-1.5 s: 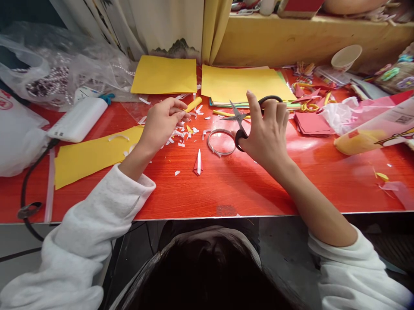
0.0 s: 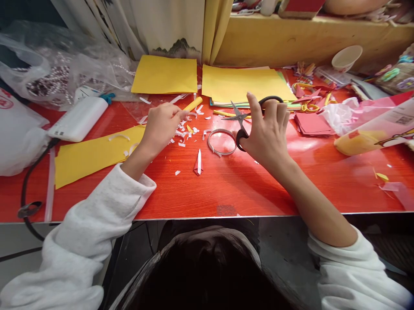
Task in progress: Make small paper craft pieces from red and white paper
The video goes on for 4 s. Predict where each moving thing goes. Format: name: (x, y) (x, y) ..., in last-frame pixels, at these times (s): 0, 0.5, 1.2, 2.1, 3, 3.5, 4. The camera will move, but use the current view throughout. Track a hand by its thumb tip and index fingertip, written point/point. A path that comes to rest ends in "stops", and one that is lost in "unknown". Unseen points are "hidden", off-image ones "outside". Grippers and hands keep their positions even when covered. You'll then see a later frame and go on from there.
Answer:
black-handled scissors: (245, 119) (245, 119) (246, 120) (246, 119) (252, 114) (248, 122) (235, 133)
left hand: (187, 112)/(187, 117) (189, 119)/(185, 120) (188, 117)/(188, 122) (187, 109)/(185, 112) (194, 121)/(196, 109) (191, 122)/(197, 118) (192, 114)/(199, 112)
right hand: (246, 132)/(247, 94) (246, 132)/(246, 97) (247, 132)/(246, 98) (248, 131)/(248, 98) (251, 123)/(254, 109) (251, 124)/(250, 121) (241, 132)/(237, 131)

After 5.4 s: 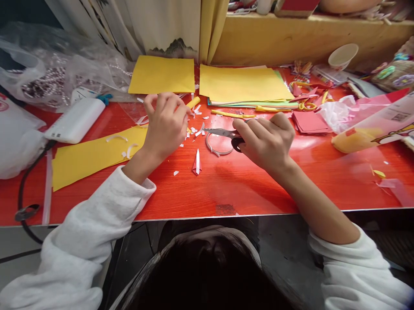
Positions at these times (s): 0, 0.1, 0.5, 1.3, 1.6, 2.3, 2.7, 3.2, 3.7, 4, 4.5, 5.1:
tiny red and white paper piece: hidden hidden hidden (208, 127) (207, 128) (207, 130) (208, 132) (207, 135) stops
left hand: (186, 113)/(194, 113) (186, 113)/(194, 112) (190, 114)/(198, 108) (206, 127)/(210, 128) (205, 128)/(208, 131) (205, 129)/(207, 135) (207, 131)/(207, 137) (207, 135)/(205, 139) (201, 133)/(210, 137) (202, 137)/(209, 137) (206, 137)/(209, 140) (200, 136)/(210, 137)
right hand: (237, 129)/(233, 128) (237, 130)/(233, 128) (239, 133)/(232, 125) (240, 138)/(227, 120) (239, 138)/(227, 120) (239, 139)/(226, 122) (238, 142)/(225, 126) (237, 142)/(223, 129) stops

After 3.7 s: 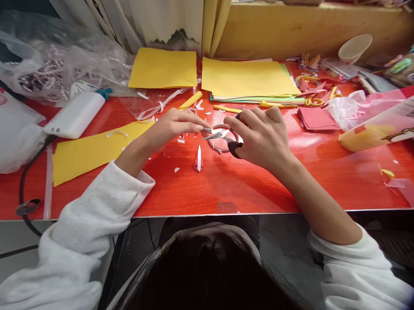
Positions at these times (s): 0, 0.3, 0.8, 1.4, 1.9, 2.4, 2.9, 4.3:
tiny red and white paper piece: (210, 130) (209, 132) (210, 132) (209, 132) (209, 133) (208, 135) (208, 136) (210, 139)
left hand: (203, 129)/(212, 132) (204, 132)/(211, 133) (208, 133)/(211, 136) (202, 131)/(212, 133) (206, 132)/(211, 137) (201, 135)/(209, 137) (205, 136)/(209, 139) (209, 140)/(210, 144)

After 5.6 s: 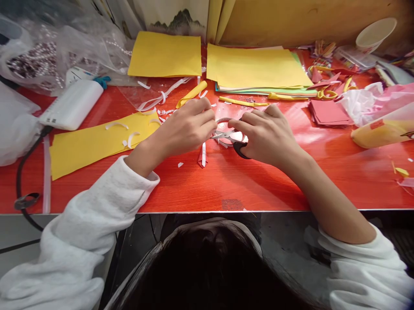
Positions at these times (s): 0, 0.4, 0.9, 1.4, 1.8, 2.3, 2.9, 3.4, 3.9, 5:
tiny red and white paper piece: (215, 132) (218, 127) (217, 131) (217, 124) (216, 132) (219, 131) (215, 128) (216, 128) (203, 108) hidden
left hand: (218, 128)/(213, 135) (217, 124)/(218, 127) (219, 129)/(215, 132) (217, 123)/(215, 126) (219, 129)/(215, 133) (219, 127)/(216, 135) (215, 127)/(214, 132) (218, 118)/(214, 129) (206, 100)/(203, 113) (194, 103)/(188, 104)
right hand: (243, 137)/(228, 125) (245, 136)/(231, 125) (245, 136)/(230, 126) (245, 136)/(231, 126) (242, 137)/(230, 127) (242, 137)/(229, 130) (240, 139)/(229, 130) (240, 138)/(229, 130) (238, 139)/(230, 132) (239, 139)/(231, 134)

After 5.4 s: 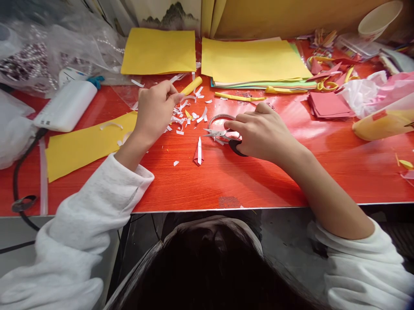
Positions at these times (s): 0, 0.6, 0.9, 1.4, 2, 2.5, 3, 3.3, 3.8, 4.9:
black-handled scissors: (228, 136) (226, 136) (226, 137) (227, 131) hidden hidden hidden hidden hidden (379, 39)
left hand: (184, 93)/(183, 98) (185, 94)/(185, 103) (186, 92)/(190, 96) (189, 103)/(188, 113) (187, 99)/(185, 106) (188, 99)/(185, 105) (184, 97)/(185, 105) (188, 96)/(184, 79) (186, 94)/(179, 68) (203, 158)/(201, 155)
right hand: (235, 135)/(227, 131) (234, 136)/(223, 129) (233, 136)/(224, 129) (238, 129)/(225, 117) (243, 116)/(233, 108) (232, 123)/(232, 123) (254, 115)/(228, 136) (310, 49)/(263, 90) (288, 73)/(281, 80) (307, 82)/(316, 65)

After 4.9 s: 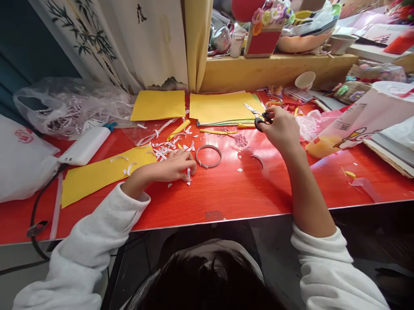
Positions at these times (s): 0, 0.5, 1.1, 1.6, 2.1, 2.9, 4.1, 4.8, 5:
black-handled scissors: (260, 117) (259, 123) (264, 138) stops
thin roll of double-sided tape: (208, 157) (208, 157) (208, 157) (206, 156) (205, 151) (207, 158) (206, 151) (202, 151) (202, 154)
left hand: (192, 180)/(191, 178) (193, 186)/(193, 181) (198, 161)/(201, 161) (175, 137)/(173, 140) (172, 134)/(173, 130) (206, 158)/(208, 147) (200, 149)/(198, 153) (198, 151)/(198, 153) (196, 152)/(198, 155)
right hand: (260, 123)/(264, 113) (262, 128)/(264, 121) (248, 134)/(248, 132) (210, 164)/(211, 166) (214, 143)/(214, 149) (223, 132)/(220, 134) (203, 157)/(197, 143) (205, 153)/(199, 151) (205, 155)/(198, 152)

